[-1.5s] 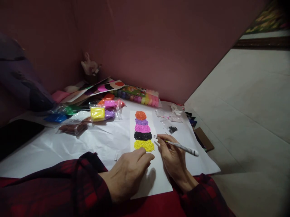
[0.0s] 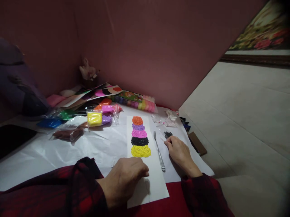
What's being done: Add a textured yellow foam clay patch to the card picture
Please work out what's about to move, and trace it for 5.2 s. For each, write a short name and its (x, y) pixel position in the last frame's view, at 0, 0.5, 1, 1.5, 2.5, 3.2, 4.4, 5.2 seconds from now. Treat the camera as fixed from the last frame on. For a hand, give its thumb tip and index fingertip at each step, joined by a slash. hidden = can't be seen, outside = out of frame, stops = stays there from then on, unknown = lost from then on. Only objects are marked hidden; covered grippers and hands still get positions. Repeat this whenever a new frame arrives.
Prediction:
thin wooden toothpick: (163, 140) (164, 135) (163, 134) (144, 142) (144, 141) (143, 141) (144, 143) (144, 145)
left hand: (146, 170)/(147, 175) (148, 166)/(144, 171) (127, 129)/(126, 133) (131, 140)/(134, 142) (129, 144)/(132, 147) (130, 147)/(132, 150) (131, 177)/(133, 185) unknown
right hand: (167, 141)/(168, 145) (168, 138)/(165, 137) (165, 130)/(167, 132) (148, 139)/(150, 141) (147, 140)/(146, 143) (147, 140)/(144, 144) (147, 143)/(146, 146) (150, 146)/(148, 151)

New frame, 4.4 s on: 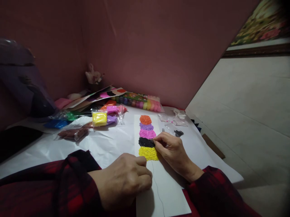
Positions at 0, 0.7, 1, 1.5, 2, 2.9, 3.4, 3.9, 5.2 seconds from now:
thin wooden toothpick: (153, 140) (153, 143) (153, 145) (153, 145) (153, 148) (154, 155) (154, 158) (158, 148) (153, 146)
right hand: (156, 140)/(154, 144) (159, 144)/(157, 149) (159, 145)/(157, 150) (158, 145)/(157, 150) (158, 148)/(159, 154) (159, 154)/(160, 161) (160, 158)/(160, 163) (161, 146)/(160, 150) (157, 144)/(156, 146)

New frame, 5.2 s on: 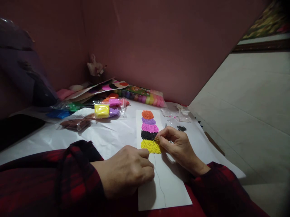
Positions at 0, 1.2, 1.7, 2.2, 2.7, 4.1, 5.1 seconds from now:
left hand: (143, 171)/(146, 182) (143, 171)/(145, 182) (142, 171)/(145, 182) (142, 171)/(144, 180) (142, 172)/(146, 183) (148, 145)/(156, 145) (148, 163)/(153, 166)

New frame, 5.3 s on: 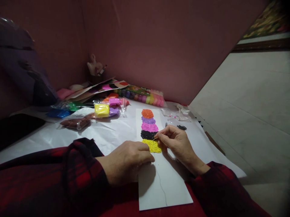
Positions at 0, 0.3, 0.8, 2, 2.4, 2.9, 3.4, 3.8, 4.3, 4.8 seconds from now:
thin wooden toothpick: (155, 139) (155, 139) (156, 139) (156, 138) (155, 138) (156, 139) (156, 139) (156, 132) (154, 132) (154, 131)
right hand: (157, 133)/(159, 136) (157, 134)/(159, 137) (158, 133)/(160, 137) (158, 133)/(160, 137) (157, 134)/(160, 137) (157, 134)/(160, 137) (158, 133)/(161, 136) (156, 127)/(159, 130) (154, 127)/(157, 131) (154, 126)/(156, 130)

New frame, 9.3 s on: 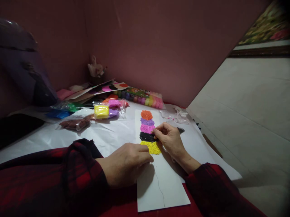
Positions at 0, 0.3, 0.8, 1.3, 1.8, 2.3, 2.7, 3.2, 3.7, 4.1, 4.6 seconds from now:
thin wooden toothpick: (153, 133) (156, 128) (161, 127) (161, 127) (161, 128) (161, 127) (160, 128) (166, 125) (167, 127) (166, 127) (173, 123)
left hand: (147, 160)/(152, 166) (151, 160)/(154, 163) (149, 154)/(156, 157) (159, 159)/(161, 165) (160, 156)/(161, 161) (162, 153)/(161, 158) (162, 159)/(160, 165) (162, 172)/(162, 182) (147, 150)/(154, 151) (146, 150)/(151, 154) (148, 163)/(154, 174)
right hand: (154, 129)/(155, 133) (158, 126)/(160, 129) (165, 125)/(166, 128) (165, 126)/(166, 129) (165, 126)/(165, 129) (165, 126)/(166, 129) (164, 126)/(166, 130) (170, 124)/(171, 127) (171, 123)/(172, 126) (171, 124)/(172, 127) (177, 120)/(176, 123)

